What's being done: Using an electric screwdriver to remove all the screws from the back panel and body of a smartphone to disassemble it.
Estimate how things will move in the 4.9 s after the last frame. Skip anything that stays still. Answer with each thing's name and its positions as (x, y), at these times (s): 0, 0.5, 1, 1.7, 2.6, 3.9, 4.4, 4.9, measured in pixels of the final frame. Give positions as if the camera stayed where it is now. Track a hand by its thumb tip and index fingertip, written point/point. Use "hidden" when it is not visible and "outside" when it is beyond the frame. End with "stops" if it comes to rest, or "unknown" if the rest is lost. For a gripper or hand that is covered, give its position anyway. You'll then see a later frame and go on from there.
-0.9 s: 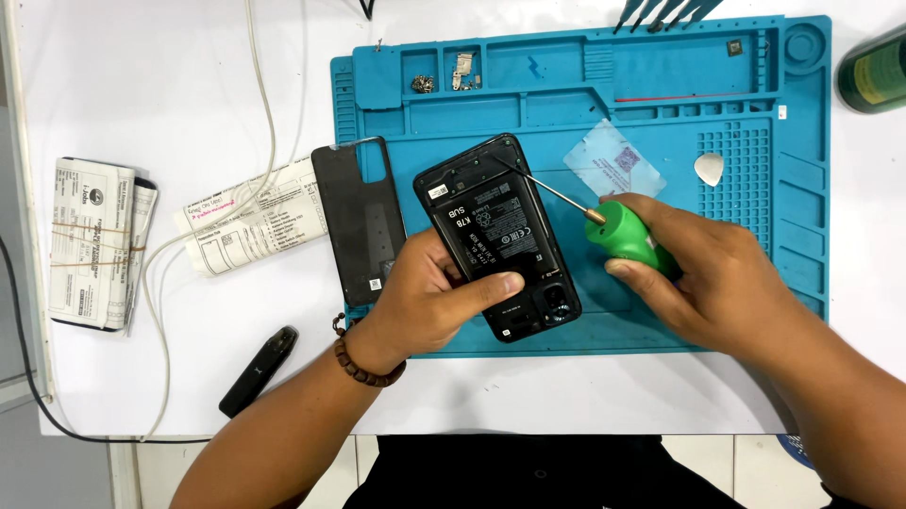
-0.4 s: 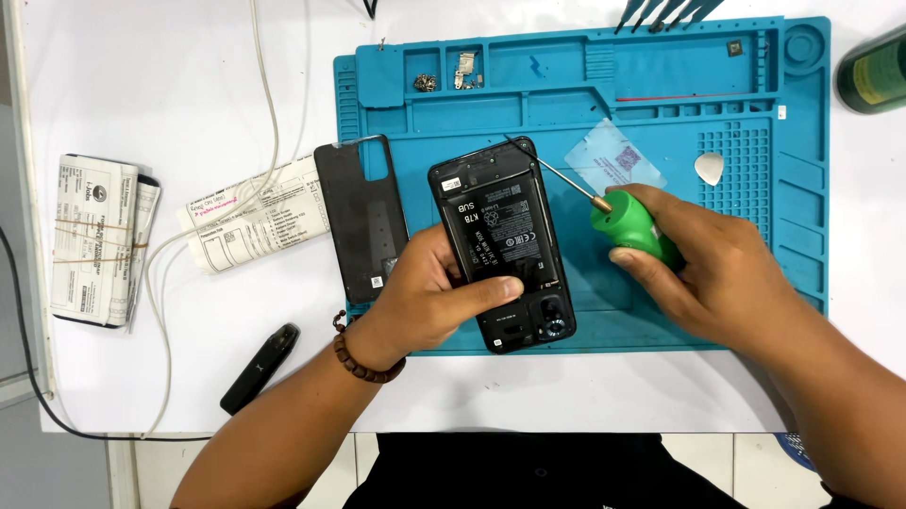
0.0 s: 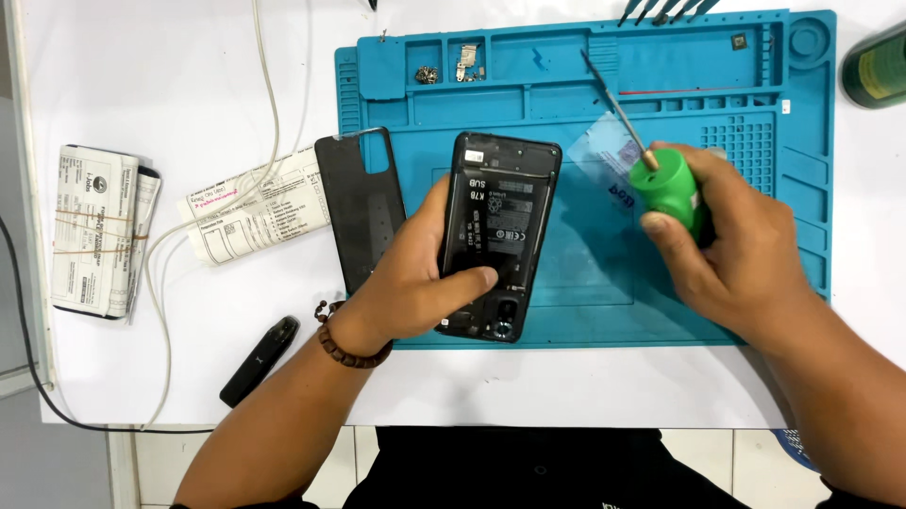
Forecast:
black smartphone with exposed battery: (497, 236) (494, 225) (536, 259) (552, 271) (540, 268) stops
green electric screwdriver: (668, 191) (675, 197) (679, 209) (691, 264) (622, 410) (643, 435) (630, 430) (637, 436)
left hand: (493, 266)/(497, 175) (501, 252)/(500, 174) (529, 286)/(533, 197) (544, 274)/(576, 235) (631, 313)/(623, 347) (659, 350)/(640, 380) (637, 343)/(629, 372) (652, 353)/(641, 381)
right hand: (649, 220)/(659, 159) (646, 209)/(667, 144) (645, 211)/(667, 148) (680, 231)/(636, 232) (631, 290)/(624, 280) (689, 270)/(679, 280) (665, 318)/(626, 282) (681, 282)/(669, 294)

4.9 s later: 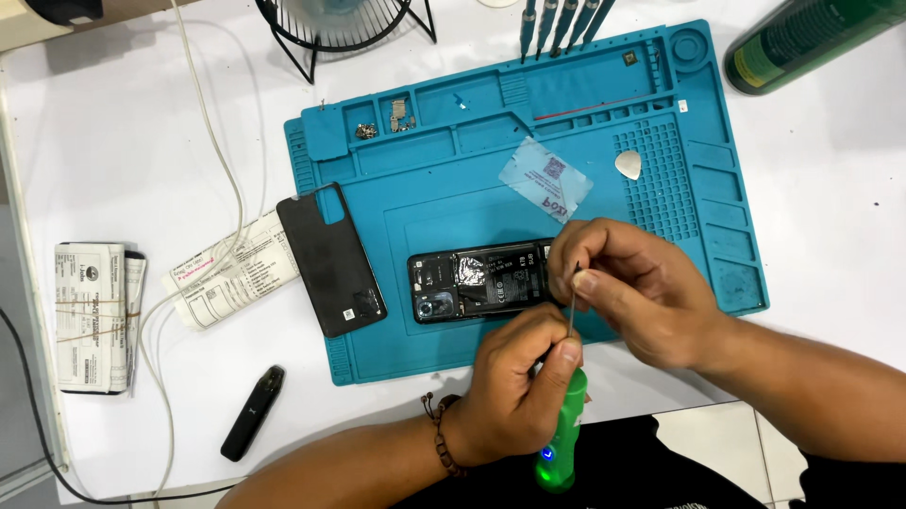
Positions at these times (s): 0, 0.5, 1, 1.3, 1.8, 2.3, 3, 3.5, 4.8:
green electric screwdriver: (563, 417) (561, 425) (503, 382) (498, 384) (585, 356) (754, 172) (791, 226) hidden hidden
translucent plastic pry card: (545, 178) (545, 178) (545, 178) (545, 178) (545, 178) (545, 178) (545, 178) (607, 169) (608, 249)
left hand: (569, 342)/(573, 368) (568, 346)/(569, 375) (476, 289)/(497, 311) (477, 296)/(496, 321) (546, 342)/(559, 329) (484, 324)/(487, 252) (493, 319)/(491, 254) (494, 318)/(484, 249) (489, 316)/(478, 246)
right hand: (579, 276)/(575, 288) (780, 136)/(765, 147) (680, 286)/(664, 291) (808, 452)/(776, 409) (556, 356)/(553, 302) (721, 191)/(766, 150) (590, 216)/(608, 149) (640, 157)/(648, 142) unknown

